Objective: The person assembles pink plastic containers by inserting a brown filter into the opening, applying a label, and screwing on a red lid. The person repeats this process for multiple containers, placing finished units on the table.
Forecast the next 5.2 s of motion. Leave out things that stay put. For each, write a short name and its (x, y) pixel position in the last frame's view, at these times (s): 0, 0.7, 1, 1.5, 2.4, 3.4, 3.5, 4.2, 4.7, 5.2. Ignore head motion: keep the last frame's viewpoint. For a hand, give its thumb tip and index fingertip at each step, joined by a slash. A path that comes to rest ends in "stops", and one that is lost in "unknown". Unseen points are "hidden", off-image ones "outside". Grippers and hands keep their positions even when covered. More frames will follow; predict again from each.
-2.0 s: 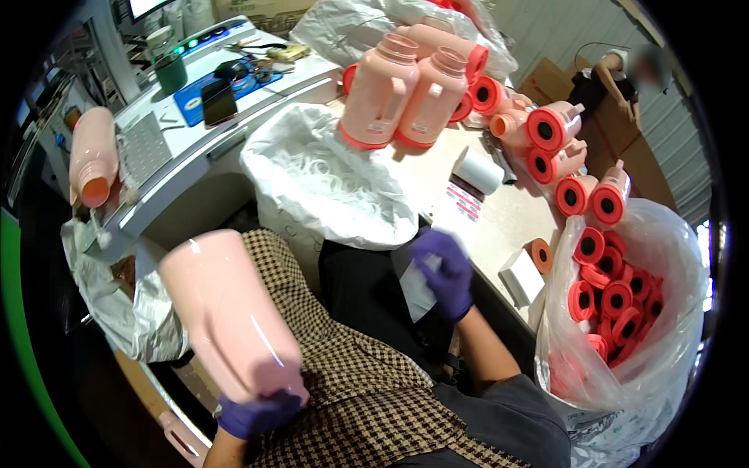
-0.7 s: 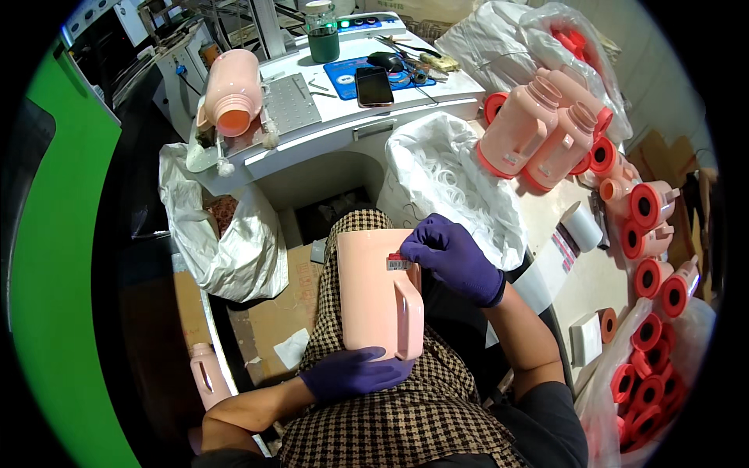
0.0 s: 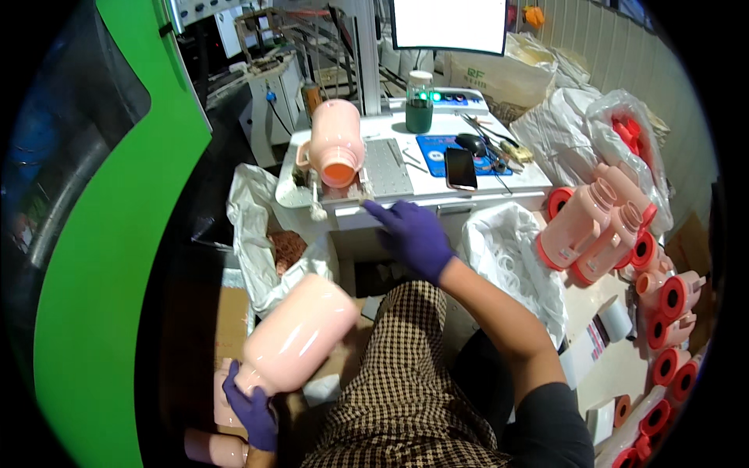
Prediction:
pink plastic container: (297, 337) (341, 151) (339, 141) (346, 140) stops
pink plastic container: (336, 140) (459, 346) (460, 366) (483, 370) (438, 345) (488, 346) (485, 349) (508, 368) hidden hidden
red screw lid: hidden hidden hidden hidden hidden (545, 342) (543, 347) (542, 381) (689, 362) hidden
left hand: (263, 383)/(235, 363) (360, 203)/(341, 181) (361, 178)/(344, 155) (454, 373)/(479, 298) (380, 336)/(377, 303) (398, 343)/(400, 328) (395, 345)/(399, 329) (415, 348)/(414, 315) (451, 369)/(463, 351) (409, 390)/(416, 379)
right hand: (390, 229)/(377, 202) (489, 400)/(503, 390) (483, 411)/(500, 396) (452, 412)/(465, 392) outside (548, 378)/(552, 333) (543, 382)/(548, 339) (536, 394)/(546, 356) (690, 362)/(689, 350) (661, 311)/(671, 301)

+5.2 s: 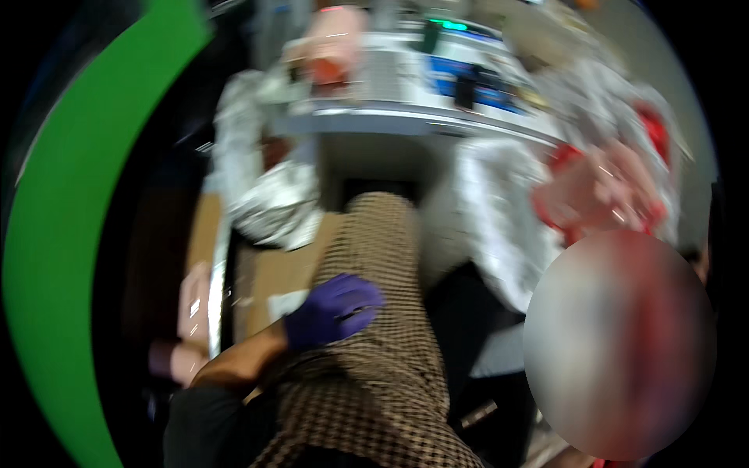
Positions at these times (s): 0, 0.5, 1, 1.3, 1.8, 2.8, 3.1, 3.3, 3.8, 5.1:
pink plastic container: (194, 302) (202, 298) (197, 278) (273, 276) (318, 254) (306, 252) (258, 275) (267, 274) (299, 240) (286, 236)
cross-shaped pink plastic sprue: hidden hidden hidden (339, 301) (332, 264) (367, 380) (307, 208) hidden hidden hidden
left hand: (368, 315)/(377, 304) (196, 318)/(191, 315) (198, 304)/(200, 303) (219, 270)/(222, 248) (354, 288)/(321, 231) (346, 284)/(325, 241) (308, 310)/(286, 276) (308, 315)/(291, 297) (314, 287)/(295, 248) (353, 290)/(346, 238)
right hand: (648, 315)/(660, 310) (383, 384)/(374, 357) (366, 388)/(354, 347) (317, 322)/(341, 241) (339, 322)/(360, 253) (387, 356)/(374, 351) (316, 232)/(295, 206) (279, 179)/(258, 156) (510, 207)/(517, 202) (343, 286)/(334, 276)

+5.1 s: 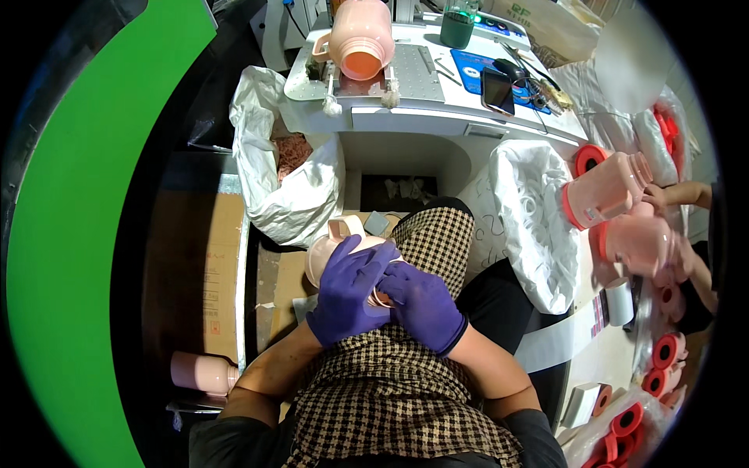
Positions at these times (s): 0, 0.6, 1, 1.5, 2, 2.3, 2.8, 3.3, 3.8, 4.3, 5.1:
pink plastic container: (362, 37) (362, 37) (362, 37) (362, 37) (362, 37) (362, 37) (377, 78) (547, 310) (510, 348) (470, 305) (484, 284)
pink plastic container: (349, 260) (407, 252) (415, 279) (440, 286) (434, 281) (350, 247) (235, 130) (360, 35) (370, 34) stops
small label sticker: hidden hidden hidden hidden hidden hidden hidden (501, 260) hidden hidden (490, 324)
small label sticker: hidden hidden (595, 322) (546, 300) (468, 254) hidden hidden hidden hidden hidden hidden
left hand: (398, 299)/(393, 248) (390, 309)/(389, 284) (372, 322)/(392, 339) (388, 319)/(415, 339) (400, 343)/(421, 353) (331, 322)/(317, 297) (256, 217)/(199, 199) (386, 73)/(361, 48) (488, 372)/(568, 263) (438, 296)/(446, 240) (411, 265)/(416, 238)
right hand: (388, 297)/(378, 287) (464, 332)/(468, 317) (590, 329)/(594, 328) (556, 301)/(553, 300) (476, 257)/(490, 241) (459, 167)/(471, 122) (420, 152)/(418, 139) (565, 358)/(574, 350) (472, 370)/(473, 346) (610, 386)/(625, 376) (643, 425)/(647, 424)

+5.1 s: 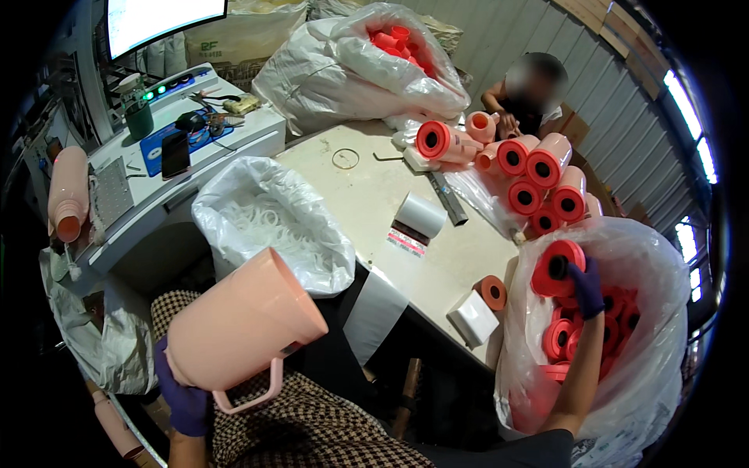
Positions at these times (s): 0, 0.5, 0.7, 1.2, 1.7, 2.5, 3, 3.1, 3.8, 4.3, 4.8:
pink plastic container: (243, 328) (224, 334) (180, 333) (185, 346) (217, 383) (248, 386) (252, 382) (255, 384) (264, 357) (232, 352) (226, 357)
red screw lid: (557, 268) (312, 289) (290, 289) (298, 301) (320, 366) (360, 381) (335, 354) (342, 362) (362, 302) (348, 316) (350, 325)
small label sticker: (289, 349) (300, 347) (271, 342) (281, 362) hidden hidden (295, 397) (296, 402) (343, 386) (325, 374) hidden
left hand: (181, 356)/(172, 333) (180, 364)/(180, 343) (171, 362)/(173, 343) (176, 364)/(177, 342) (178, 378)/(175, 358) (179, 366)/(178, 339) (223, 373)/(236, 360) (233, 380)/(242, 366) (226, 370)/(211, 344) (225, 372)/(205, 338) (183, 357)/(185, 338)
right hand: (569, 266)/(574, 259) (333, 315)/(324, 268) (304, 323)/(305, 269) (311, 341)/(306, 285) (400, 337)/(346, 298) (369, 309)/(349, 257) (356, 438)/(342, 385) (351, 443)/(343, 384) (377, 337)/(380, 285) (364, 359)/(365, 303) (368, 320)/(354, 291)

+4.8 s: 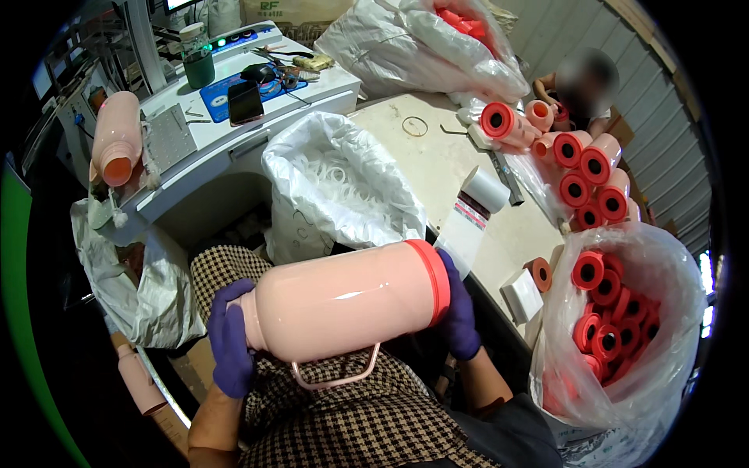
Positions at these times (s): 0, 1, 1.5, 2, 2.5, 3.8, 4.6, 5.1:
pink plastic container: (339, 304) (380, 305) (416, 227) (457, 115) hidden (455, 108) stops
pink plastic container: hidden hidden hidden hidden outside (202, 340) (194, 333) (205, 340)
red screw lid: (431, 282) (434, 283) (441, 190) (442, 144) hidden (442, 135) stops
cross-shaped pink plastic sprue: hidden hidden hidden hidden hidden (233, 339) (260, 353) (274, 361)
left hand: (250, 311)/(251, 291) (266, 311)/(269, 283) (380, 293)/(349, 223) (250, 321)/(246, 307) outside (252, 349)/(195, 327) (262, 343)/(249, 312) (265, 347)/(235, 320)
right hand: (444, 280)/(426, 252) (442, 302)/(460, 256) (429, 294)/(437, 272) (466, 129)/(468, 127) (440, 147)/(433, 135) (236, 329)/(210, 311) (274, 342)/(263, 337) (279, 366)/(269, 350)

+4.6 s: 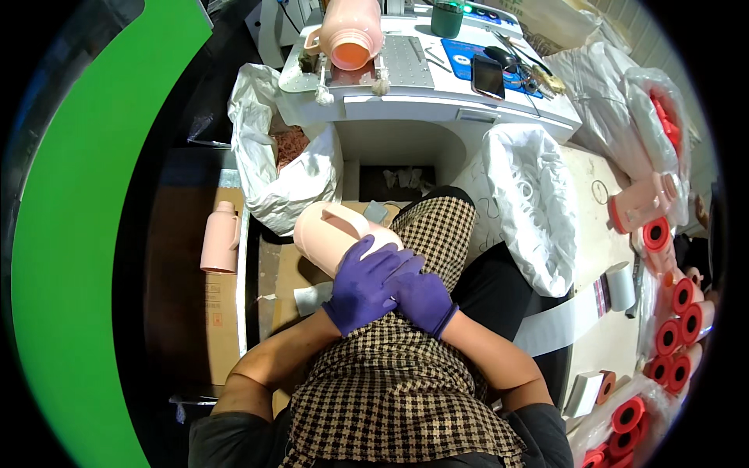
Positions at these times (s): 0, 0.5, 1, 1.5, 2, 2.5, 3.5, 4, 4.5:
pink plastic container: (342, 240) (352, 253) (313, 248) (323, 285) (340, 263) (359, 255) (377, 247) (399, 235) (427, 278)
cross-shaped pink plastic sprue: (393, 297) (398, 310) (413, 338) hidden hidden hidden hidden hidden hidden
left hand: (397, 288)/(413, 256) (402, 295)/(401, 255) (377, 257)/(370, 228) (342, 304)/(312, 266) (354, 279)/(332, 245) (373, 275)/(357, 235) (410, 279)/(407, 243) (411, 294)/(422, 267) (392, 325)/(407, 355)
right hand: (396, 292)/(390, 282) (397, 317)/(401, 299) (406, 319)/(410, 311) (287, 178)/(263, 144) (529, 195)/(525, 191) (502, 224)/(504, 220) (394, 307)/(383, 290) (422, 314)/(420, 297) (594, 287)/(597, 286)

